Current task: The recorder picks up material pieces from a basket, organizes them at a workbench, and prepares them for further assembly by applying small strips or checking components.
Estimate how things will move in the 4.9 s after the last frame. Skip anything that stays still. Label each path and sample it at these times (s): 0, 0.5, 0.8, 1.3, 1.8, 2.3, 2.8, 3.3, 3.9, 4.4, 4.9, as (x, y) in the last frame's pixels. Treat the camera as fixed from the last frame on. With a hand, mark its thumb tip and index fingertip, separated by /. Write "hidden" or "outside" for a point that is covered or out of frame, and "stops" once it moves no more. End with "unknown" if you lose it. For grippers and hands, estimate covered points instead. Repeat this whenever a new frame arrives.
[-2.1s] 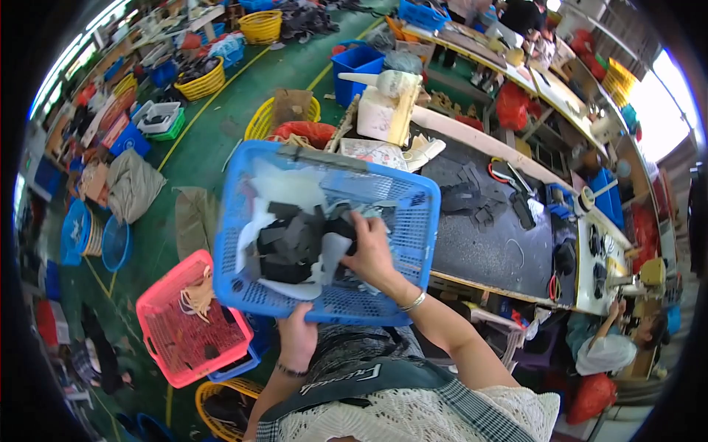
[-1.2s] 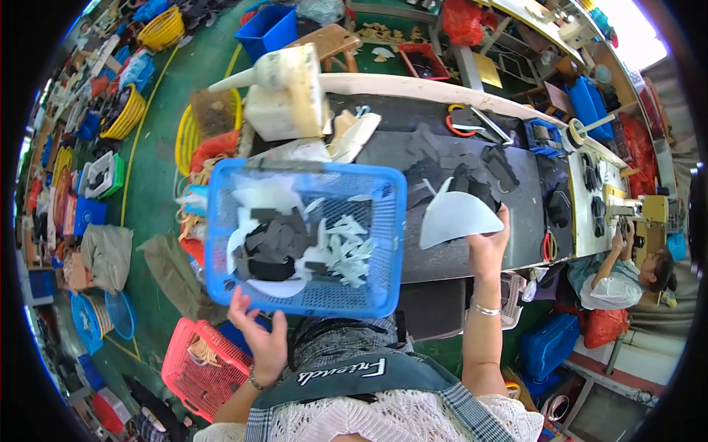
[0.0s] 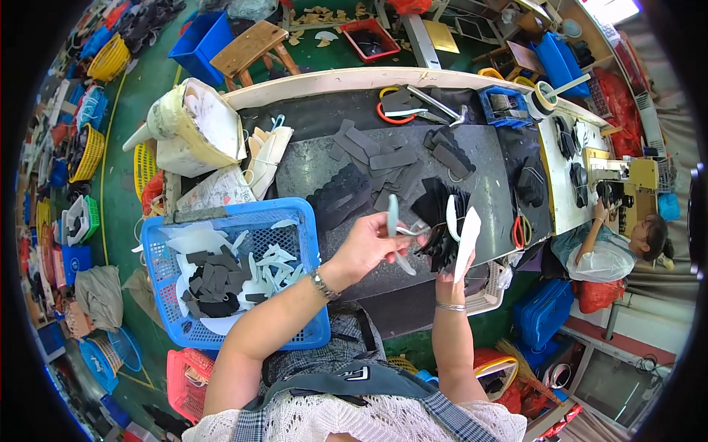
black fabric bundle with rubber band: (439, 224) (362, 233) (369, 231) (415, 209) (451, 208) stops
white half-round sheet: (468, 241) (394, 246) (395, 245) (419, 239) (304, 231) (274, 267) (221, 253) (210, 241) (200, 240) (208, 244) (208, 244)
small pale tapered strip: (452, 218) (360, 232) (358, 237) hidden hidden hidden hidden hidden hidden hidden hidden
few pale tapered strips: (398, 227) (310, 230) hidden hidden hidden hidden hidden hidden hidden hidden hidden
dark gray strip: hidden hidden hidden hidden (308, 246) (270, 279) (366, 233) hidden hidden hidden hidden
left hand: (412, 241)/(411, 235) (324, 256)/(320, 227) (279, 248)/(275, 217) (283, 247)/(265, 215) (294, 254)/(298, 244) (279, 302)/(276, 274) (210, 279)/(214, 270) (191, 255)/(197, 253) (179, 245)/(163, 232) (214, 297)/(198, 277) (210, 271)/(207, 266)
right hand: (471, 240)/(455, 217) (398, 235)/(367, 224) (387, 240)/(368, 227) (415, 243)/(418, 217) (439, 219)/(467, 203) (291, 265)/(287, 256) (370, 235)/(375, 233) (231, 264)/(235, 239) (242, 288)/(225, 260) (229, 275)/(219, 263) (215, 272)/(212, 254)

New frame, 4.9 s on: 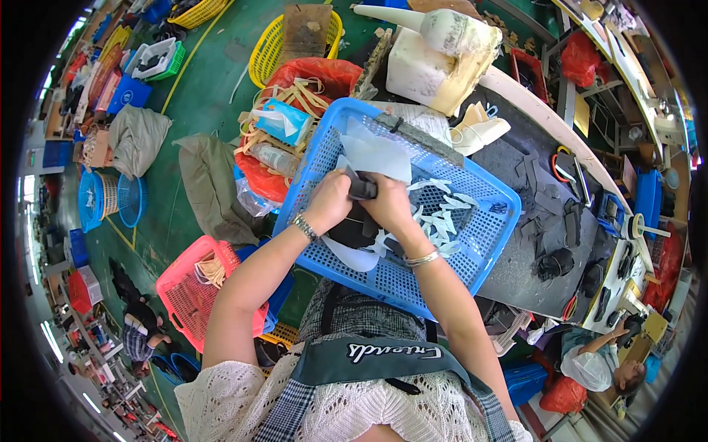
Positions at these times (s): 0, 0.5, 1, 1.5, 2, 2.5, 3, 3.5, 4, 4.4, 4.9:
black fabric bundle with white string: (354, 228) (354, 228) (354, 228) (354, 228) (354, 228) (354, 228) (354, 228) (358, 220) (374, 236) (390, 239) (383, 242)
bunch of dark gray strips: (362, 187) (470, 226) (560, 259) (558, 248) (538, 235) stops
small pale tapered strip: hidden hidden (533, 263) (499, 249) (484, 232) (449, 184) hidden hidden hidden hidden hidden
left hand: (356, 190)/(354, 182) (356, 202)/(351, 194) (421, 246)/(425, 235) (527, 263)/(525, 258) (517, 244)/(514, 239) (470, 199)/(462, 183) (367, 204)/(369, 194) (343, 227)/(331, 195) (360, 249)/(355, 235) (351, 245)/(359, 202) (362, 216)/(364, 210)
right hand: (362, 195)/(368, 176) (451, 227)/(453, 222) (575, 248)/(575, 243) (568, 241)/(568, 239) (521, 244)/(528, 233) (541, 241)/(552, 234) (443, 225)/(451, 207) (465, 214)/(462, 203) (380, 250)/(384, 221) (391, 260)/(404, 241) (387, 267)/(387, 246)

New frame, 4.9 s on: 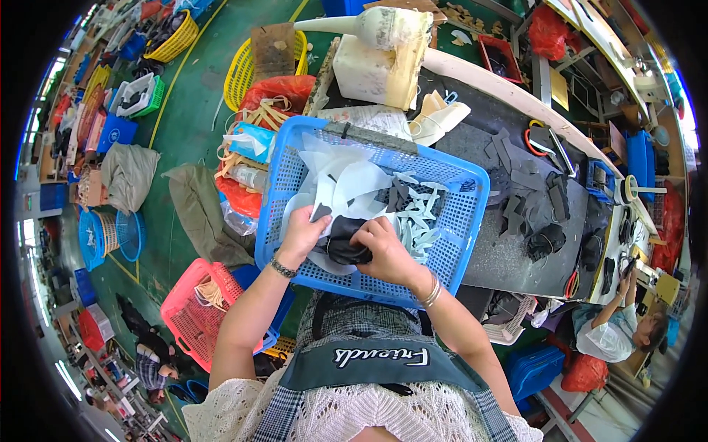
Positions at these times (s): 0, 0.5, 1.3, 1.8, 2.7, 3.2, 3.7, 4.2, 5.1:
black fabric bundle with white string: (348, 241) (380, 228) (389, 210) (590, 228) (591, 255) stops
small stack of dark gray strips: hidden hidden hidden hidden (371, 197) (368, 206) (382, 203) (347, 201) (394, 165)
left hand: (333, 219)/(335, 214) (333, 214)/(324, 202) (350, 238)/(341, 226) (326, 250)/(320, 229) (323, 215)/(315, 205) (341, 213)/(330, 205) (349, 228)/(340, 222) (317, 227)/(328, 194) (314, 221)/(304, 204)
right hand: (361, 266)/(357, 245) (398, 226)/(392, 214) (393, 212)/(392, 202) (594, 235)/(589, 226) (372, 210)/(379, 192) (365, 212)/(371, 197) (373, 203)/(376, 205) (344, 205)/(345, 190) (380, 173)/(376, 178)

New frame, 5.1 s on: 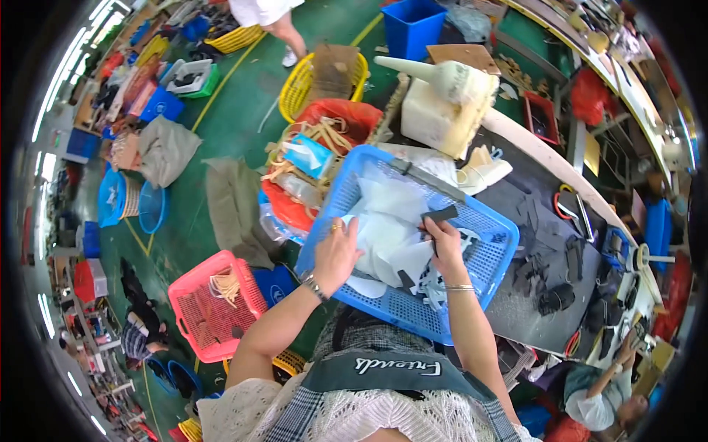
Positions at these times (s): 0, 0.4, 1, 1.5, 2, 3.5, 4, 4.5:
blue perforated plastic basket: (407, 245) (407, 245) (407, 245) (407, 245) (407, 245) (408, 252) (343, 325) (264, 419)
small stack of dark gray strips: (440, 214) (467, 226) (406, 264) (399, 270) (383, 255) hidden hidden hidden
left hand: (359, 249)/(354, 231) (390, 277)/(380, 269) (355, 225)/(345, 224) (369, 250)/(367, 243) (364, 259)/(368, 255) (323, 253)/(321, 237) (322, 330)/(316, 314) (316, 438)/(308, 439)
right hand: (427, 219)/(421, 223) (453, 227)/(450, 230) (401, 270)/(408, 260) (389, 279)/(391, 274) (386, 256)/(385, 251) (506, 285)/(508, 276) (543, 262)/(537, 255) (337, 236)/(344, 245)

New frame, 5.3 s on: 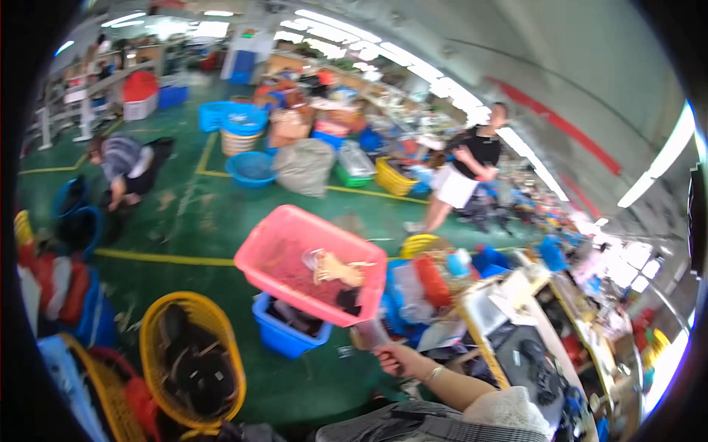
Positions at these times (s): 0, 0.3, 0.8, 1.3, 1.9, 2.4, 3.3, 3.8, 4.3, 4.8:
small white tapered strip: hidden hidden hidden (528, 367) (528, 367) (528, 367) (530, 374) (546, 401) (544, 399) (497, 377)
left hand: (237, 324)/(231, 318) (267, 339)/(264, 331) (383, 404)/(377, 384) (495, 345)/(496, 340) (505, 358)/(507, 356) (511, 359)/(513, 354) (522, 370)/(523, 367) (536, 395)/(537, 387) (533, 390)/(536, 381) (487, 377)/(484, 374)
right hand: (380, 350)/(388, 354) (386, 358)/(387, 365) (392, 354)/(390, 362) (503, 337)/(495, 341) (509, 370)/(506, 370) (541, 391)/(544, 392) (555, 393)/(568, 384) (540, 405)/(540, 405) (541, 402)/(541, 401) (506, 393)/(513, 376)

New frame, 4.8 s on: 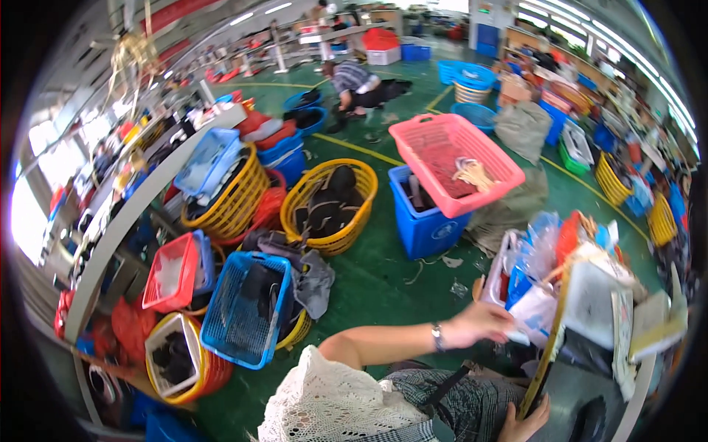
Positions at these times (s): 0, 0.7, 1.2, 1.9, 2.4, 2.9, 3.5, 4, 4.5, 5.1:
small white tapered strip: (517, 337) (494, 286) (485, 291) (205, 160) hidden hidden hidden hidden hidden hidden
left hand: (507, 330)/(510, 327) (484, 292)/(488, 295) (472, 300)/(473, 295) (209, 164)/(213, 165) (289, 211)/(290, 217) (445, 342)/(448, 340) (462, 365)/(465, 361) (475, 369)/(477, 359) unknown
right hand: (516, 403)/(547, 391) (510, 395)/(548, 375) (484, 310)/(490, 301) (392, 235)/(394, 236) (392, 234)/(397, 235) outside outside outside outside unknown

